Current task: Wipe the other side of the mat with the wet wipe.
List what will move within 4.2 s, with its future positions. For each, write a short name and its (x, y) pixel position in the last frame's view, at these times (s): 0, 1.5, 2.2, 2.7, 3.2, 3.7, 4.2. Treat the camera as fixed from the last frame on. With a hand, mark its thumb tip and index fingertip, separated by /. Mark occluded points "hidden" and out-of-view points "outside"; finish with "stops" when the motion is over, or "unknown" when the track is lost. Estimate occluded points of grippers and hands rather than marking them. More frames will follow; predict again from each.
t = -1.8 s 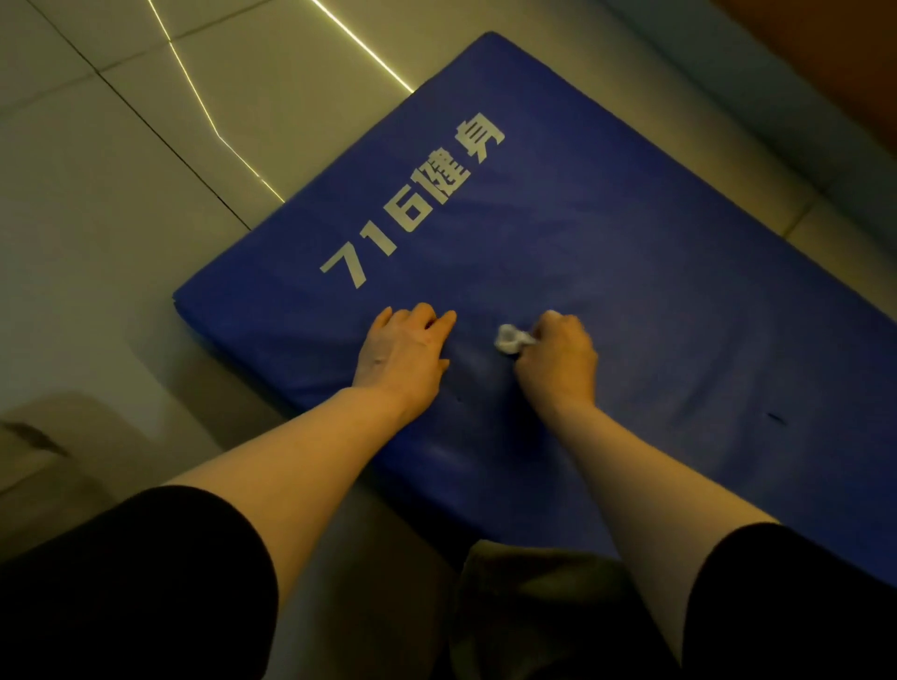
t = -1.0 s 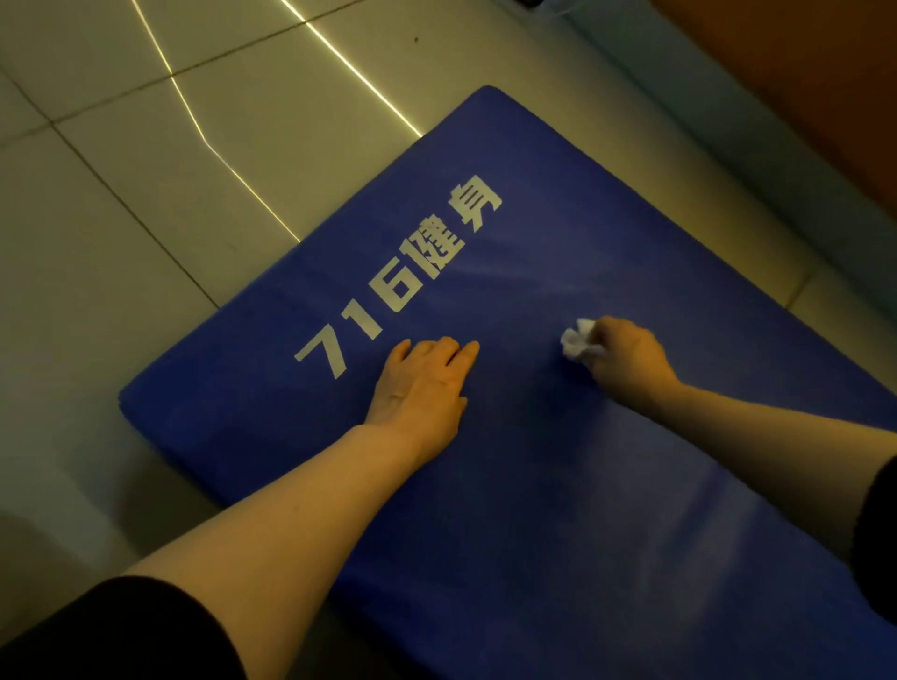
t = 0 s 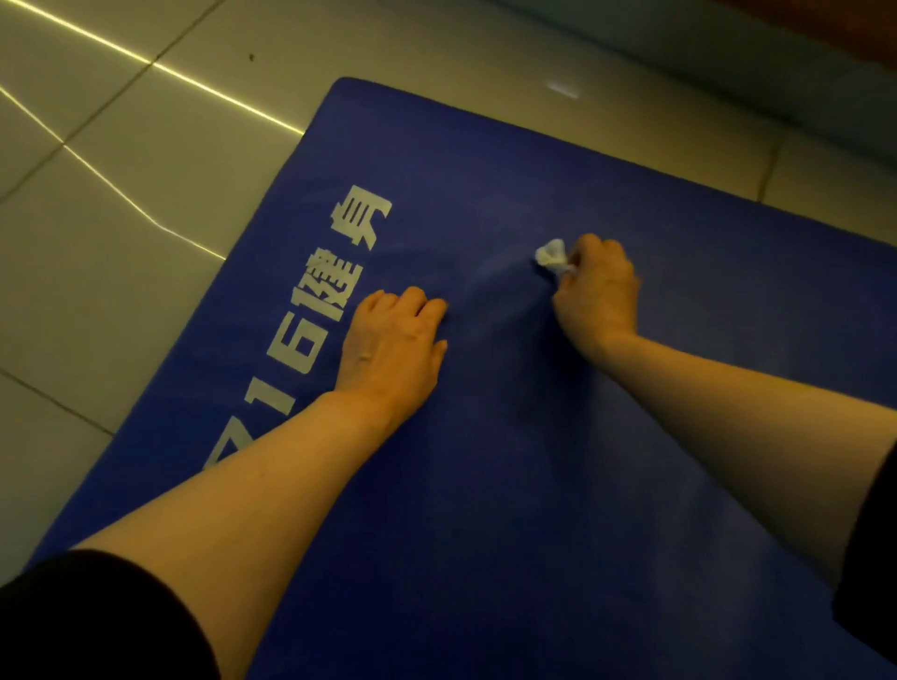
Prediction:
white wet wipe: (555, 257) (553, 142) (651, 177) (639, 191) (597, 205) (569, 239) (526, 314)
left hand: (447, 329)/(442, 292) (524, 205)/(516, 176) (529, 206)/(518, 174) (529, 205)/(518, 173) (529, 203)/(518, 174) (530, 225)/(520, 175) (509, 341)/(504, 283)
right hand: (576, 266)/(579, 263) (561, 164)/(566, 154) (661, 200)/(671, 187) (654, 212)/(655, 201) (601, 238)/(609, 222) (573, 256)/(582, 240) (525, 346)/(529, 325)

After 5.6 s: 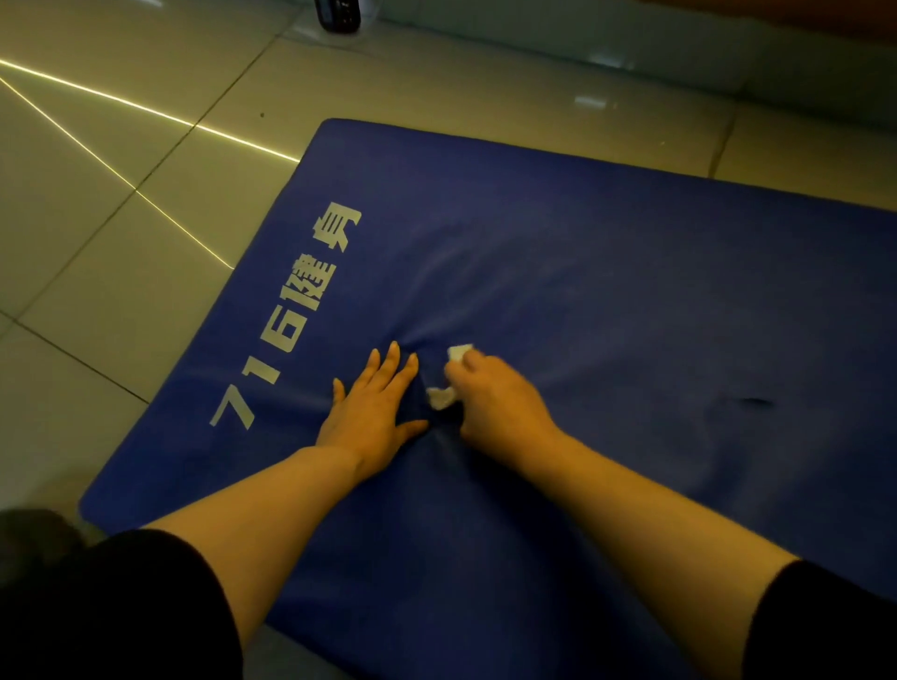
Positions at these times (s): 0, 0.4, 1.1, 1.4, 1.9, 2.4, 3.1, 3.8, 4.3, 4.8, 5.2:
white wet wipe: (450, 379) (426, 402) (474, 376) (441, 500) (452, 466) (442, 535) (284, 607) (293, 613) (394, 653) (364, 628) (376, 615)
blue exercise mat: (631, 400) (631, 400) (631, 400) (631, 400) (631, 400) (631, 400) (631, 400) (739, 417) (710, 454) (703, 439) (703, 439)
left hand: (426, 418)/(411, 349) (423, 418)/(410, 351) (398, 457)/(394, 388) (389, 462)/(391, 400) (367, 499)/(374, 438) (331, 558)/(341, 494) (244, 591)/(265, 518) (272, 647)/(258, 560) (327, 652)/(349, 542) (356, 630)/(404, 492) (353, 632)/(441, 480)
right hand: (451, 392)/(458, 379) (426, 439)/(419, 421) (491, 391)/(484, 377) (469, 512)/(436, 496) (462, 472)/(466, 459) (435, 523)/(463, 533) (304, 626)/(293, 618) (285, 608)/(293, 608) (412, 670)/(425, 654) (365, 651)/(390, 645) (388, 637)/(384, 648)

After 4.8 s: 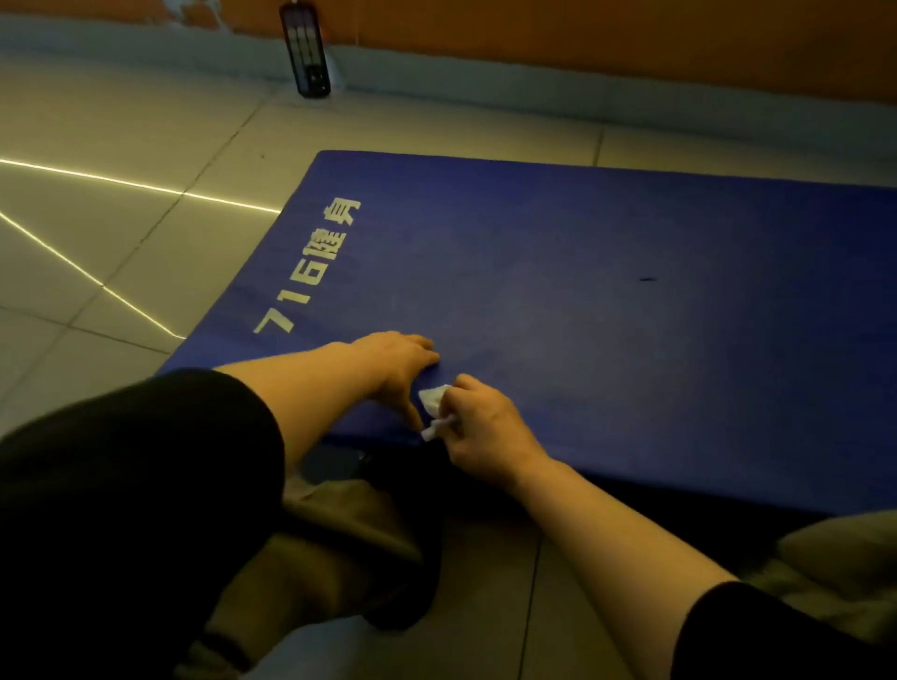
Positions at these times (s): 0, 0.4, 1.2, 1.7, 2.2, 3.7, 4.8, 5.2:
white wet wipe: (435, 409) (439, 408) (483, 365) (463, 356) (461, 345) (486, 295) (515, 267) (526, 255)
left hand: (426, 423)/(438, 352) (423, 432)/(459, 347) (444, 394)/(471, 315) (452, 397)/(473, 312) (453, 395)/(475, 315) (449, 354)/(466, 278) (464, 340)/(467, 266) (470, 318)/(467, 265)
right hand: (438, 421)/(452, 417) (447, 427)/(449, 417) (489, 385)/(491, 389) (465, 379)/(474, 381) (463, 351)/(467, 356) (495, 301)/(499, 295) (521, 270)/(523, 270) (536, 260)/(538, 265)

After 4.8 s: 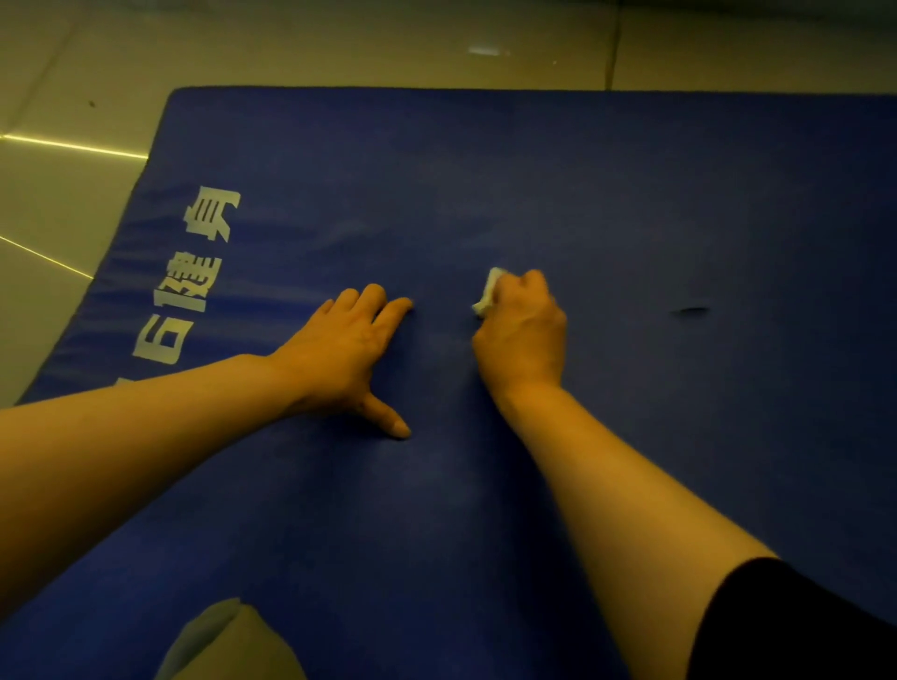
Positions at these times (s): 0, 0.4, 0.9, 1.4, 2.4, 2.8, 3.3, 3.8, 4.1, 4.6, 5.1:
white wet wipe: (489, 290) (506, 266) (511, 240) (484, 237) (450, 209) (494, 167) (452, 161) (469, 137) (504, 97) (524, 98) (507, 90)
left hand: (409, 435)/(411, 292) (417, 398)/(412, 288) (433, 363)/(423, 252) (435, 358)/(423, 248) (436, 330)/(426, 235) (436, 332)/(423, 208) (440, 210)/(425, 180) (469, 190)/(451, 158) stops
right hand: (498, 297)/(501, 294) (522, 275)/(526, 281) (527, 250)/(528, 252) (492, 259)/(494, 259) (457, 238)/(452, 231) (496, 189)/(498, 184) (449, 184)/(453, 170) (475, 156)/(471, 141) (503, 115)/(501, 99) (538, 104)/(534, 98) (510, 92)/(508, 89)

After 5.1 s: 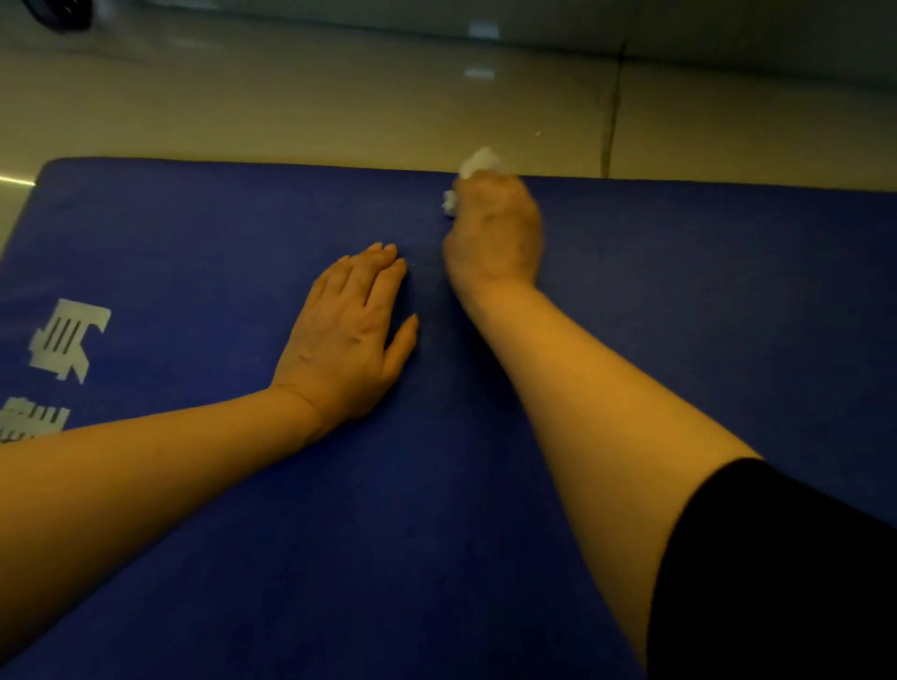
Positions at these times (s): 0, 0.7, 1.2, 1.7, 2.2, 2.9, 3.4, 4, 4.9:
white wet wipe: (471, 174) (553, 233) (543, 291) (514, 331) (474, 373) (431, 496) (427, 541) (544, 590) outside
left hand: (414, 314)/(393, 263) (413, 317)/(392, 265) (421, 347)/(403, 263) (374, 558)/(363, 392) (380, 551)/(367, 409) (363, 644)/(365, 501) (362, 636)/(357, 500) outside/(324, 658) outside
right hand: (474, 180)/(474, 170) (556, 253)/(558, 245) (551, 290)/(553, 285) (527, 344)/(520, 324) (489, 387)/(488, 371) (458, 519)/(449, 505) (448, 559)/(450, 539) (548, 635)/(535, 593) outside

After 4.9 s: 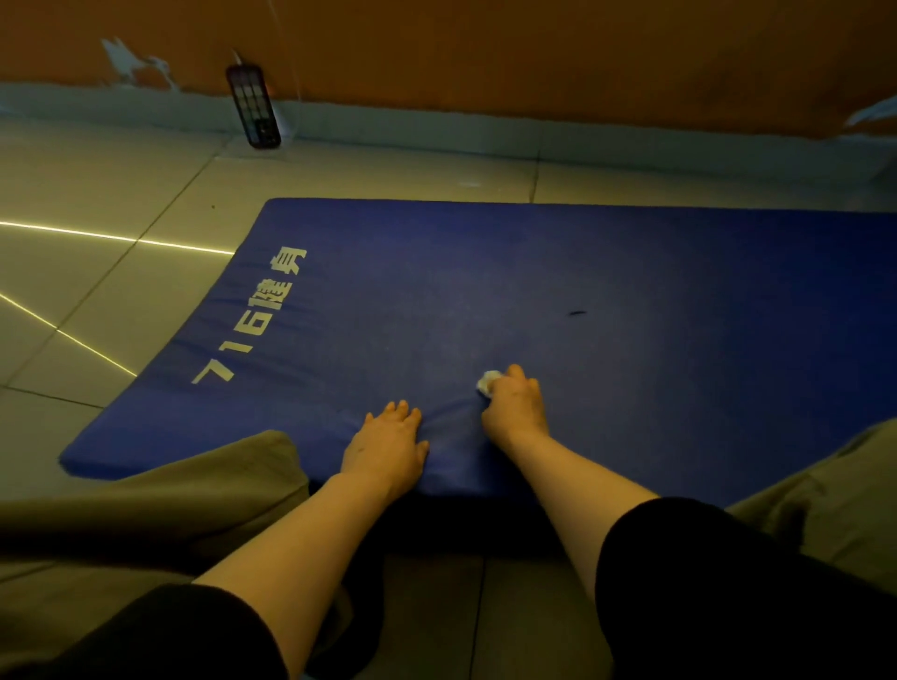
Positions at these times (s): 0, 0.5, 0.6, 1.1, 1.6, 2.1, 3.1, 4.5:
white wet wipe: (489, 383) (463, 415) (429, 430) (421, 450) (413, 468) (573, 477) (584, 431) (561, 385)
left hand: (425, 437)/(414, 400) (422, 457)/(413, 413) (420, 462)/(415, 415) (400, 470)/(405, 428) (388, 474)/(399, 432) (459, 476)/(469, 438) (473, 447)/(469, 420) (488, 418)/(479, 404)
right hand: (492, 390)/(490, 381) (469, 427)/(465, 419) (431, 452)/(434, 446) (422, 473)/(417, 459) (424, 498)/(408, 470) (581, 485)/(578, 467) (596, 436)/(594, 439) (568, 394)/(575, 389)

